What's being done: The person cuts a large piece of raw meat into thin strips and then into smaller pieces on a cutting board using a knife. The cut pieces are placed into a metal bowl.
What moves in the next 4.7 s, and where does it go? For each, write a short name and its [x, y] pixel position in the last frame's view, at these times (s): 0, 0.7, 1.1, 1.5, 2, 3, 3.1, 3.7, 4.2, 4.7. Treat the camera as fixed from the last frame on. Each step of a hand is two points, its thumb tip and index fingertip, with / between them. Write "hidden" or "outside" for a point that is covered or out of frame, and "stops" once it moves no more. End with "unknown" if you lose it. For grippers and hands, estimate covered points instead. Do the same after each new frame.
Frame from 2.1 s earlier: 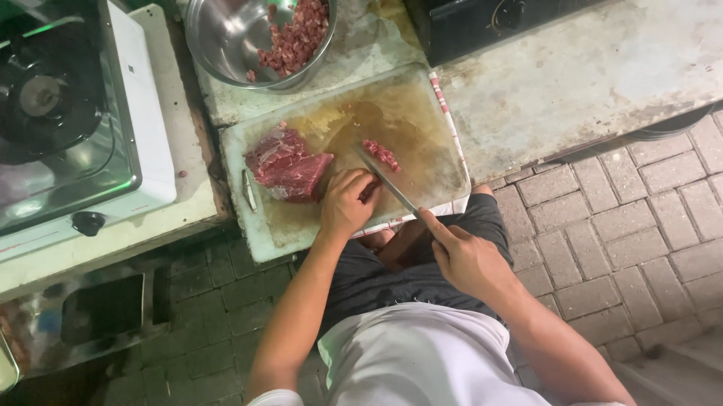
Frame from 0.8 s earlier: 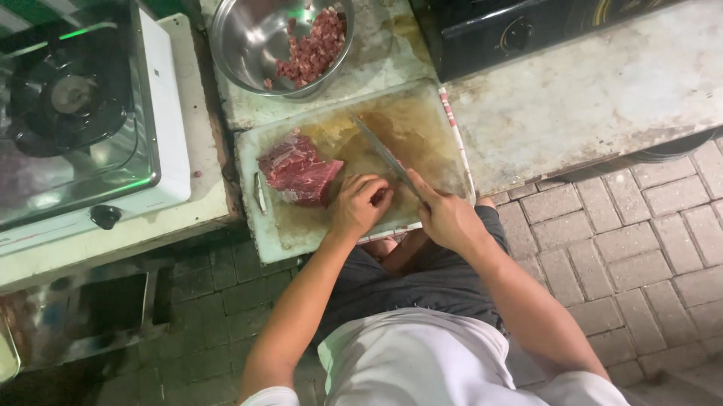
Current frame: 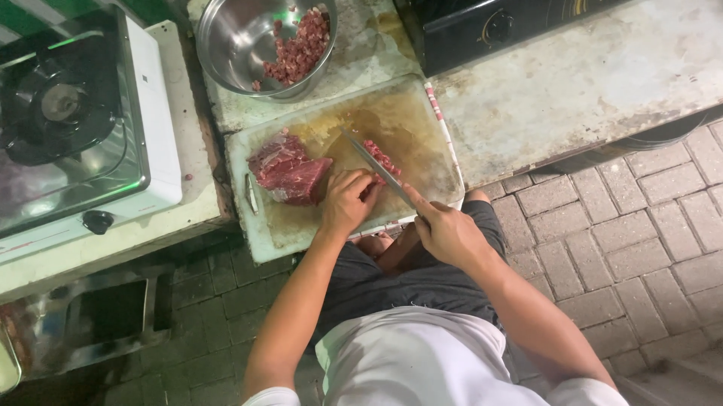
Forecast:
kitchen knife: [392, 183] [392, 181] [361, 149] [390, 163] [398, 193] [369, 166] [362, 157] [399, 174] [396, 195] [387, 183]
left hand: [380, 183]/[378, 183] [379, 179]/[375, 177] [379, 187]/[374, 182] [382, 186]/[378, 181] [375, 185]/[372, 182] [375, 187]/[370, 180] [375, 188]/[373, 180] [374, 182]/[374, 170] [371, 179]/[370, 175] [368, 169]/[368, 173]
right hand: [420, 222]/[408, 187] [426, 224]/[406, 191] [396, 195]/[379, 163] [417, 209]/[407, 173] [429, 239]/[416, 203] [404, 207]/[383, 174] [398, 201]/[380, 168] [424, 216]/[415, 178] [425, 239]/[412, 203] [418, 225]/[401, 192]

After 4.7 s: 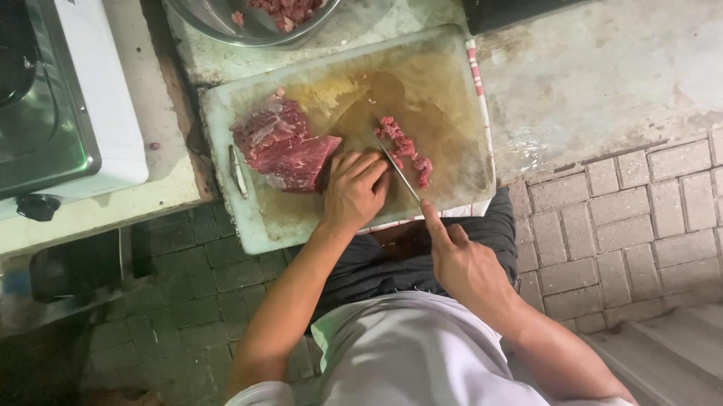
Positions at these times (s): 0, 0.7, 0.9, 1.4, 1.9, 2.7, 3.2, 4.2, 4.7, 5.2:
kitchen knife: [410, 188] [410, 153] [413, 170] [422, 208] [387, 166] [457, 187] [464, 192] [479, 201] [438, 203] [403, 198]
small pile of diced meat: [406, 149] [406, 149] [406, 149] [406, 149] [406, 149] [406, 149] [406, 149] [405, 153] [411, 144] [382, 151]
left hand: [387, 167]/[387, 172] [392, 187]/[392, 177] [391, 189]/[391, 179] [387, 179]/[388, 180] [387, 176]/[384, 182] [381, 176]/[382, 163] [388, 181]/[391, 175] [429, 211]/[383, 129] [415, 166]/[410, 128] [384, 173]/[384, 136]
right hand: [442, 244]/[427, 203] [434, 205]/[426, 161] [442, 223]/[432, 179] [454, 265]/[444, 222] [418, 221]/[403, 179] [476, 233]/[473, 196] [480, 238]/[479, 209] [497, 254]/[496, 212] [453, 246]/[451, 211] [417, 253]/[416, 213]

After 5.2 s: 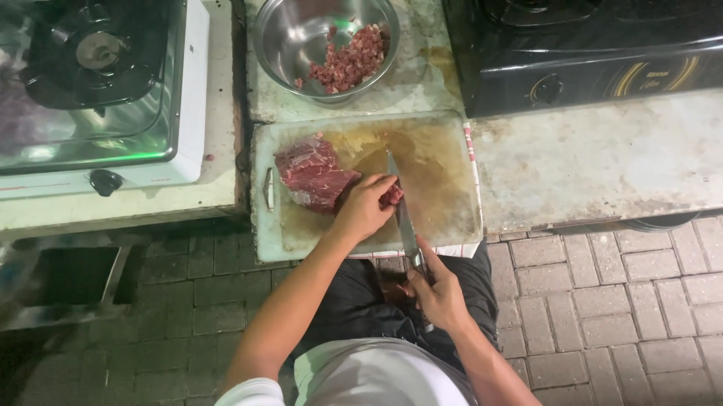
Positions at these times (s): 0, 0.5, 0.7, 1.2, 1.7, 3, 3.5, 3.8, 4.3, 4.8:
kitchen knife: [406, 226] [407, 167] [431, 184] [492, 227] [468, 246] [442, 217] [432, 221] [433, 221] [429, 205] [409, 149]
small pile of diced meat: [391, 194] [365, 83] [349, 33] hidden hidden hidden hidden hidden hidden hidden
smooth wedge of raw meat: [325, 189] [325, 189] [325, 189] [325, 189] [334, 192] [411, 181] [410, 180] [411, 179] [408, 180] [408, 170]
left hand: [392, 207]/[396, 177] [379, 98]/[372, 60] [369, 47]/outside [335, 114]/[329, 118] [335, 222]/[331, 172] [418, 194]/[417, 191] [415, 198]/[413, 189] [416, 196]/[415, 191] stops
right hand: [412, 274]/[415, 241] [418, 228]/[423, 184] [451, 248]/[448, 210] [492, 286]/[507, 252] [473, 308]/[482, 271] [457, 284]/[462, 245] [450, 282]/[450, 243] [449, 283]/[450, 246] [443, 265]/[441, 226] [419, 207]/[418, 173]

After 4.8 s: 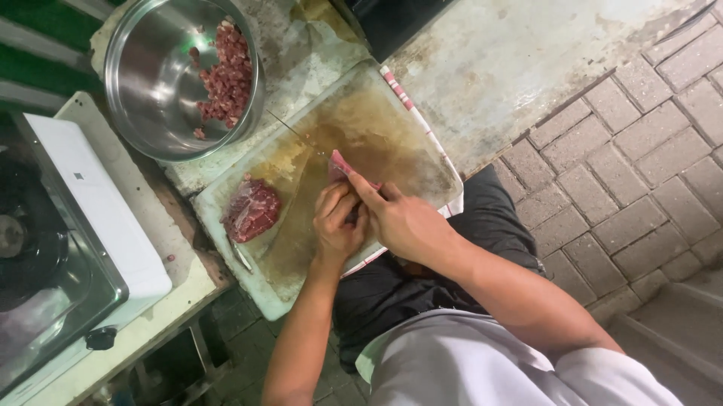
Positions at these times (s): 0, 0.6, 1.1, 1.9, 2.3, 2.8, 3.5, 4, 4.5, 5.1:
kitchen knife: [325, 157] [342, 166] [375, 201] [343, 166] [370, 191] [402, 216] [391, 220] [353, 186] [468, 180] [481, 205]
smooth wedge of raw meat: [340, 176] [347, 177] [349, 178] [343, 175] [342, 174] [334, 180] [345, 198] [269, 238] stops
thin slice of raw meat: hidden hidden hidden [369, 181] [369, 181] [369, 181] [369, 181] [369, 181] [376, 196] [364, 198]
left hand: [364, 199]/[364, 196] [365, 197]/[363, 198] [367, 196]/[366, 197] [363, 193]/[360, 191] [365, 193]/[363, 194] [327, 190]/[323, 189] [348, 218]/[340, 214] [273, 257]/[266, 257] [371, 203]/[379, 180] [360, 194]/[363, 186]
right hand: [370, 210]/[351, 174] [387, 223]/[366, 183] [416, 254]/[395, 213] [386, 215]/[361, 178] [413, 246]/[393, 207] [445, 276]/[426, 234] [431, 271]/[412, 231] [390, 235]/[366, 198] [496, 246]/[495, 202] [509, 266]/[510, 222]

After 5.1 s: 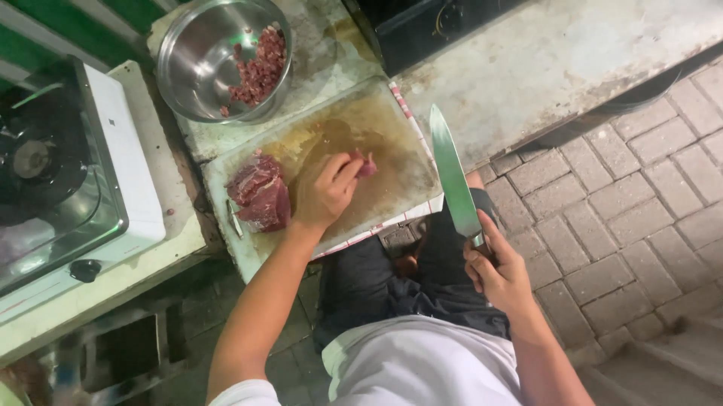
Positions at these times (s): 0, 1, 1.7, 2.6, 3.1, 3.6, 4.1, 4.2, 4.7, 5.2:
kitchen knife: [459, 197] [399, 204] [390, 193] [370, 179] [363, 174] [351, 156] [370, 152] [375, 174] [388, 202] [392, 221]
thin slice of raw meat: [363, 167] [363, 173] [363, 159] [360, 171] [361, 182] [361, 184] [365, 171] [363, 175] [369, 159] [371, 147]
left hand: [359, 171]/[362, 163] [378, 198]/[376, 187] [376, 189]/[377, 181] [372, 191]/[372, 184] [367, 191]/[367, 184] [372, 206]/[372, 197] [373, 198]/[372, 193] [374, 198]/[374, 196] [376, 190]/[373, 189] [374, 179]/[369, 185]
right hand: [476, 255]/[481, 215] [430, 253]/[419, 214] [418, 233]/[406, 201] [405, 239]/[394, 195] [395, 224]/[382, 186] [376, 193]/[362, 162] [400, 201]/[391, 161] [403, 221]/[391, 183] [421, 254]/[407, 212] [440, 284]/[412, 240]

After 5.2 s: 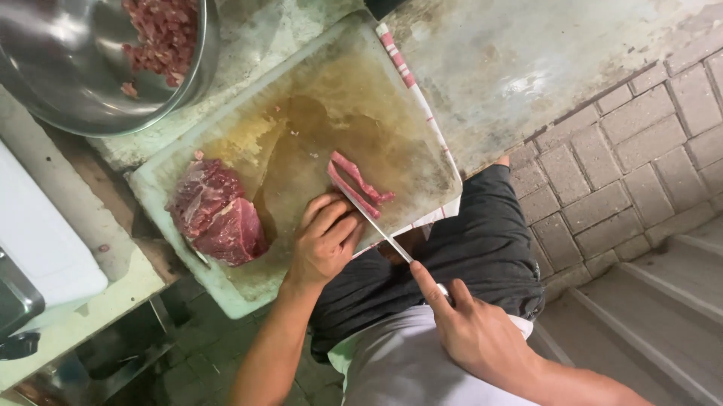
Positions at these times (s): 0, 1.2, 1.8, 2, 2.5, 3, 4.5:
kitchen knife: [391, 239] [327, 195] [363, 186] [370, 209] [395, 241] [370, 217] [360, 204]
thin slice of raw meat: [357, 185] [348, 216] [353, 226] [351, 219] [348, 198] [334, 179] [346, 226]
left hand: [365, 213]/[359, 220] [366, 239]/[364, 239] [367, 241]/[368, 235] [366, 235]/[363, 232] [365, 227]/[361, 226] [353, 216]/[351, 217] [362, 237]/[358, 235]
right hand: [456, 320]/[419, 268] [374, 240]/[342, 190] [405, 245]/[387, 182] [426, 267]/[399, 212] [451, 303]/[424, 257] [432, 283]/[398, 233] [410, 255]/[387, 188]

